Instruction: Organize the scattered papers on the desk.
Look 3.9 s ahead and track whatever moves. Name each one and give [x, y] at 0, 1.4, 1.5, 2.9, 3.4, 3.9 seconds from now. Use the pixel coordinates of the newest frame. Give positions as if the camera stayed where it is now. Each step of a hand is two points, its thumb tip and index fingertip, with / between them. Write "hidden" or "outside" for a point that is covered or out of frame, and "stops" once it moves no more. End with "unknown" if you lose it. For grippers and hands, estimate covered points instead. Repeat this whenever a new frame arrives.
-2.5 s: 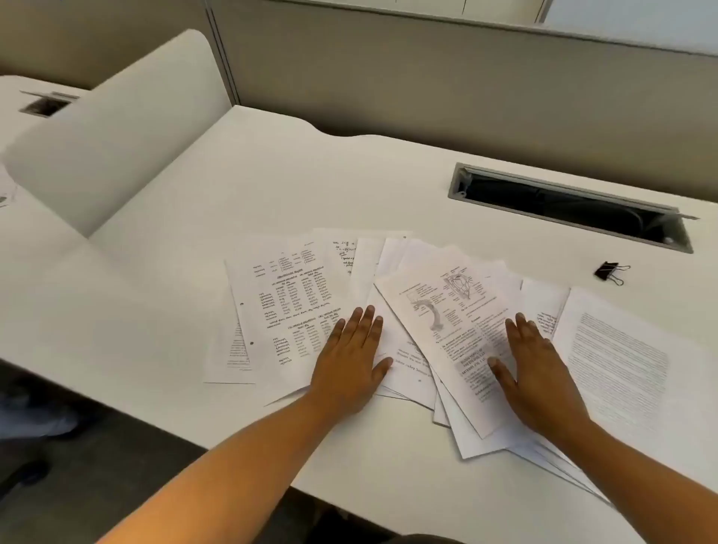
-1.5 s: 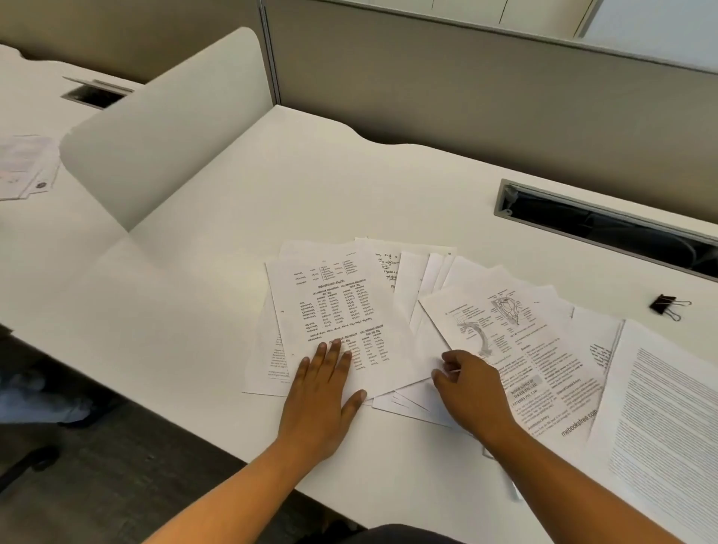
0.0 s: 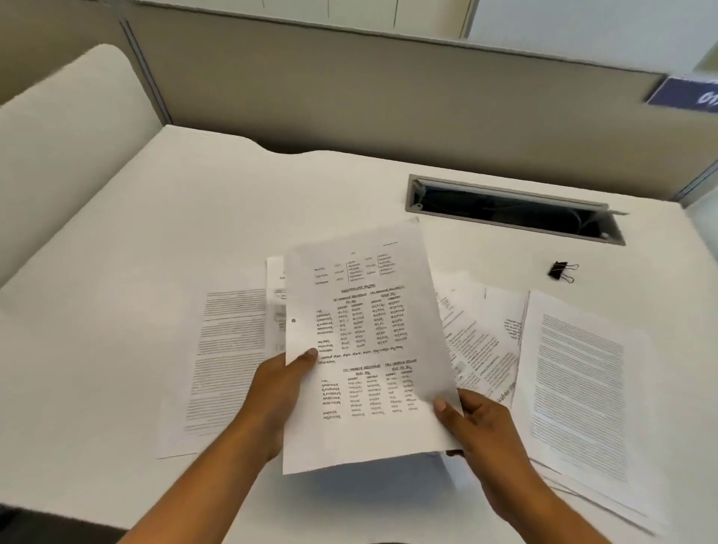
printed sheet with word tables: [365, 345] [426, 378] [426, 377] [409, 288] hidden hidden
sheet of dense printed text: [583, 398] [583, 398] [589, 395] [500, 362] [492, 359] [425, 355]
left hand: [314, 353]/[324, 350] [381, 366]/[391, 369] [381, 366]/[391, 368] [413, 340]/[441, 348] [433, 350]/[441, 347] [379, 351]/[387, 338]
right hand: [436, 402]/[424, 394] [617, 463]/[676, 453] [629, 461]/[667, 456] [579, 412]/[559, 396] [569, 418]/[570, 412] [572, 402]/[571, 397]

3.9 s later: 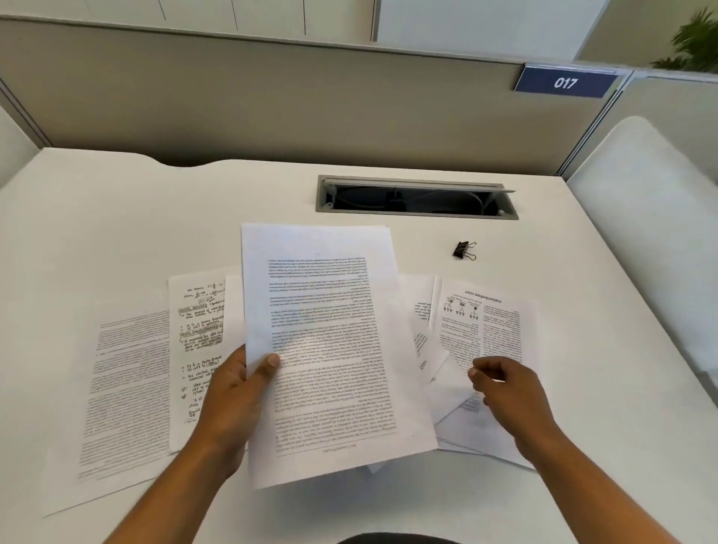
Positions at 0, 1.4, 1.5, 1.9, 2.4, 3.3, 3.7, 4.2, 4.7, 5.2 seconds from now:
sheet of dense printed text: [328, 350] [268, 378] [267, 378] [258, 377] [268, 364] [258, 284] [244, 278] hidden hidden hidden
sheet with eye diagrams: [422, 350] [378, 336] [377, 333] [383, 343] [455, 313] [364, 331] [351, 331] [357, 332] [367, 339] [358, 391]
left hand: [277, 353]/[287, 339] [210, 389]/[218, 371] [208, 389]/[216, 370] [197, 389]/[205, 371] [210, 376]/[218, 360] [271, 349]/[299, 348] [262, 339]/[293, 335] [288, 338]/[303, 331] [299, 351]/[312, 343] [294, 399]/[294, 389]
right hand: [471, 371]/[471, 366] [396, 374]/[429, 340] [400, 368]/[427, 343] [427, 344]/[428, 358] [523, 363]/[514, 366] [434, 389]/[433, 396] [413, 386]/[420, 389] [431, 387]/[434, 396] [419, 372]/[401, 369] [394, 398]/[385, 396]

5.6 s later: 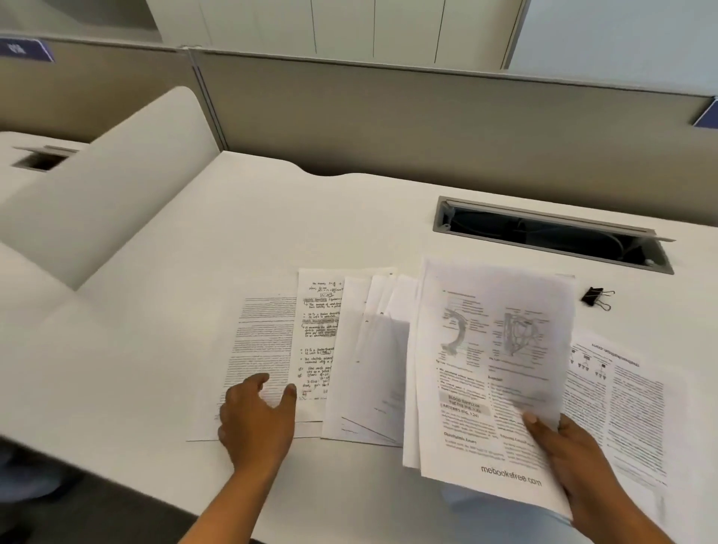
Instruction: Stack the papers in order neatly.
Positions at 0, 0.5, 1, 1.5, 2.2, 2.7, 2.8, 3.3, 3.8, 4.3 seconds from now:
sheet with eye diagrams: [494, 381] [471, 380] [471, 384] [468, 387] [461, 390] [455, 387] [455, 386] [520, 332] [551, 325] hidden
sheet of dense printed text: [256, 350] [257, 356] [252, 349] [253, 354] [191, 342] [220, 331] [267, 338] [427, 368] [447, 367] [463, 369]
left hand: [292, 385]/[266, 376] [285, 393]/[226, 392] [261, 388]/[188, 400] [231, 379]/[207, 382] [148, 340]/[152, 357] [152, 359]/[163, 363] [215, 352]/[229, 356] [358, 360]/[375, 366] [402, 358]/[404, 354] [414, 366]/[413, 354]
right hand: [521, 418]/[512, 413] [500, 410]/[494, 407] [502, 411]/[498, 409] [500, 411]/[496, 408] [499, 414]/[495, 412] [495, 414]/[489, 409] [494, 413]/[488, 408] [492, 405]/[485, 407] [521, 401]/[502, 395] [531, 401]/[516, 381]

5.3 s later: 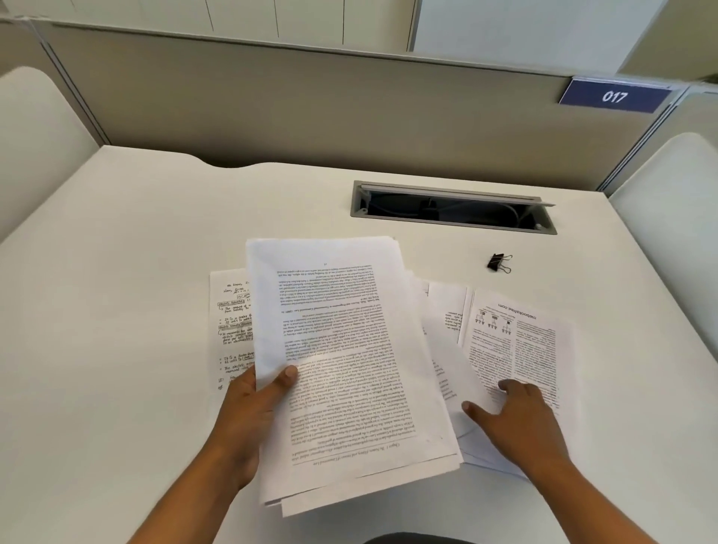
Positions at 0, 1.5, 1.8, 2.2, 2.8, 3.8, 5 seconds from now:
sheet of dense printed text: [342, 365] [294, 354] [278, 352] [254, 311] hidden hidden hidden
hole-punched sheet with word lists: [451, 376] [466, 327] [390, 344] [356, 371] [369, 368] [354, 367] [350, 368]
left hand: [295, 370]/[302, 359] [247, 363]/[253, 351] [267, 354]/[280, 346] [297, 362]/[303, 355] [313, 362]/[319, 350] [314, 361]/[314, 360] [303, 367]/[311, 362]
right hand: [464, 403]/[499, 385] [525, 411]/[511, 409] [466, 414]/[461, 421] [430, 421]/[426, 429] [436, 386]/[419, 377] [518, 418]/[573, 433] [583, 395]/[574, 403]

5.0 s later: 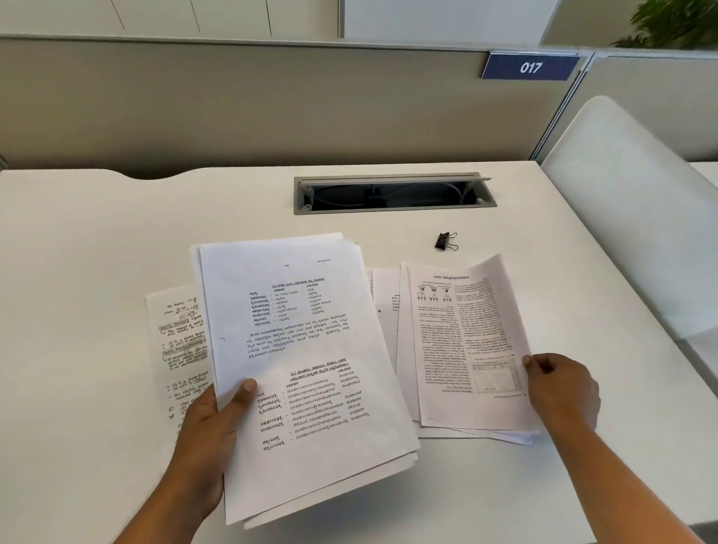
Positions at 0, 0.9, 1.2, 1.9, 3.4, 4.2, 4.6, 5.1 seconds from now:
hole-punched sheet with word lists: [305, 372] [304, 370] [307, 370] [297, 371] [296, 397] [319, 397] stops
two-column sheet with chart: [468, 345] [462, 345] [453, 345] [447, 341] [430, 358] [424, 362] [426, 356] [429, 355]
left hand: [252, 381]/[261, 374] [252, 381]/[261, 372] [255, 381]/[263, 372] [244, 381]/[251, 371] [250, 407]/[256, 398] [274, 405]/[283, 401] [283, 408]/[290, 402] [283, 406]/[289, 398]
right hand: [532, 358]/[525, 366] [524, 366]/[526, 367] [493, 370]/[514, 366] [495, 365]/[506, 376] [488, 382]/[495, 398] [450, 400]/[475, 384] [364, 439]/[389, 409] [396, 439]/[394, 421]

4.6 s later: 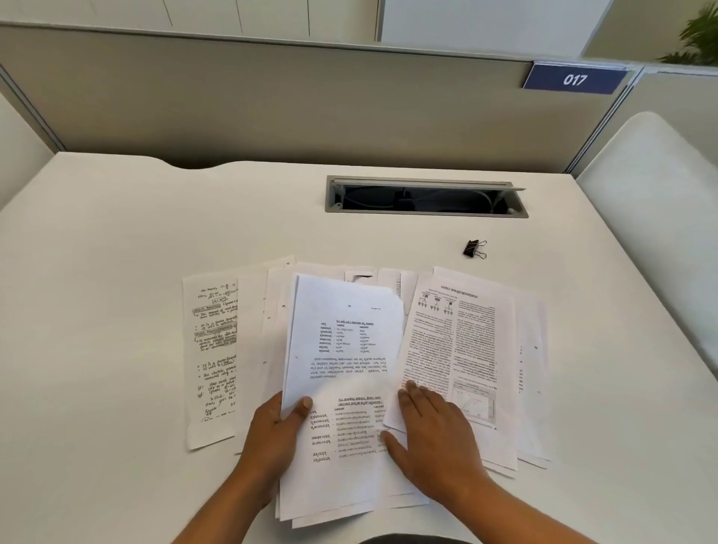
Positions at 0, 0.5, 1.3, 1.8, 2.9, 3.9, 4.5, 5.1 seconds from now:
hole-punched sheet with word lists: [342, 390] [342, 393] [299, 480] hidden hidden hidden hidden hidden
two-column sheet with chart: [454, 359] [458, 358] [349, 367] [336, 373] [331, 347] [324, 355] [325, 351] [329, 347]
hole-punched sheet with paragraphs: [533, 370] [533, 370] [533, 370] [533, 370] [533, 370] [479, 343] [474, 333] [479, 275]
left hand: [307, 397]/[315, 392] [307, 395]/[313, 388] [295, 378]/[315, 381] [296, 391]/[301, 380] [284, 362]/[287, 349] [275, 369]/[276, 355] [278, 363]/[280, 352] [285, 360]/[287, 347]
right hand: [384, 436]/[409, 409] [414, 440]/[413, 421] [326, 466]/[322, 450] [364, 383]/[387, 332] [498, 395]/[550, 411] [514, 383]/[532, 365] [541, 359]/[537, 364] [546, 329]/[535, 328]

